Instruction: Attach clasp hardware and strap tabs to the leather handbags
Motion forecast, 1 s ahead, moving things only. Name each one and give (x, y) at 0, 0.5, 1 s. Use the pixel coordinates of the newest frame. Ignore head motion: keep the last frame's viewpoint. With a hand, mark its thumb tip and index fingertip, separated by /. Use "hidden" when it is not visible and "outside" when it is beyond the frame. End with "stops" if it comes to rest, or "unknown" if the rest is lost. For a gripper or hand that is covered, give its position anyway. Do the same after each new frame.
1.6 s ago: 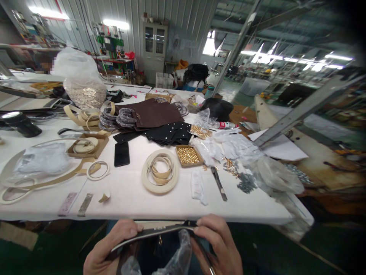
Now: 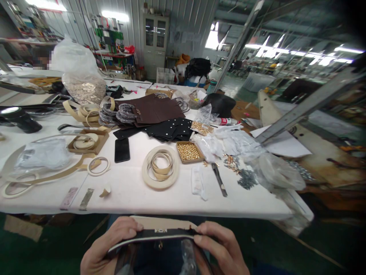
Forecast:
right hand: (199, 243)/(198, 237) (202, 239)/(201, 232) (200, 241)/(196, 221)

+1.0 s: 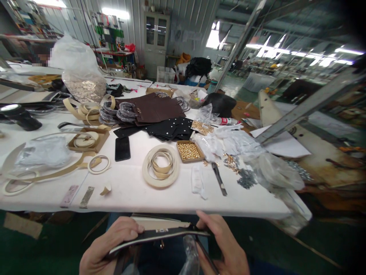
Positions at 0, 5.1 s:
dark brown leather handbag with beige lining: (161, 247) (163, 267)
left hand: (135, 250)/(135, 237) outside

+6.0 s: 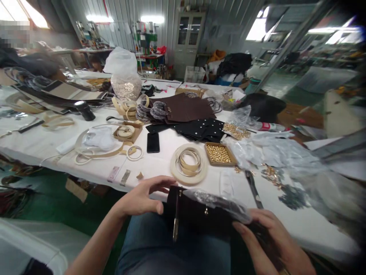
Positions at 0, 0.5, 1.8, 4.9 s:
dark brown leather handbag with beige lining: (203, 218) (208, 221) (197, 212) (209, 211)
left hand: (165, 218)/(177, 183) (190, 214)/(191, 186) (182, 197)/(183, 189) (177, 185)/(186, 170)
right hand: (241, 225)/(245, 216) (241, 214)/(245, 208) (225, 200)/(230, 190) (250, 196)/(236, 189)

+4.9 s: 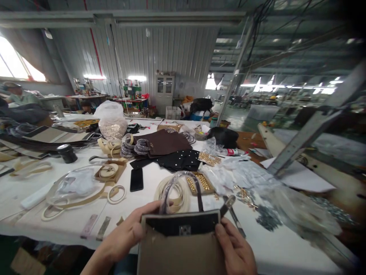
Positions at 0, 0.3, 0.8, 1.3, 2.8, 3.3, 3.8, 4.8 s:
dark brown leather handbag with beige lining: (180, 246) (178, 221) (176, 224) (175, 226) hidden hidden (178, 230) (174, 226)
left hand: (145, 220)/(159, 205) (158, 181)/(156, 191) (161, 198)/(153, 184) (162, 193)/(162, 185) unknown
right hand: (213, 221)/(207, 218) (194, 189)/(193, 194) (190, 190)/(192, 197) (189, 191)/(191, 201) (280, 228)/(288, 237) unknown

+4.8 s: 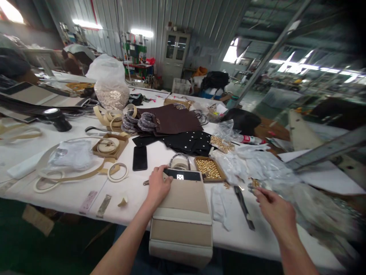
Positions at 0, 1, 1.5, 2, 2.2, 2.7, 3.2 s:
dark brown leather handbag with beige lining: (182, 212) (179, 209) (180, 210) (181, 211) (179, 210) (180, 196) (179, 194)
small metal clasp piece: hidden hidden hidden (260, 187) (218, 183) hidden hidden
right hand: (256, 190)/(255, 189) (270, 199)/(261, 194) (272, 195)/(264, 193) (266, 189)/(258, 185) (226, 188)/(222, 186) (182, 192)/(180, 189) (181, 191)/(180, 188)

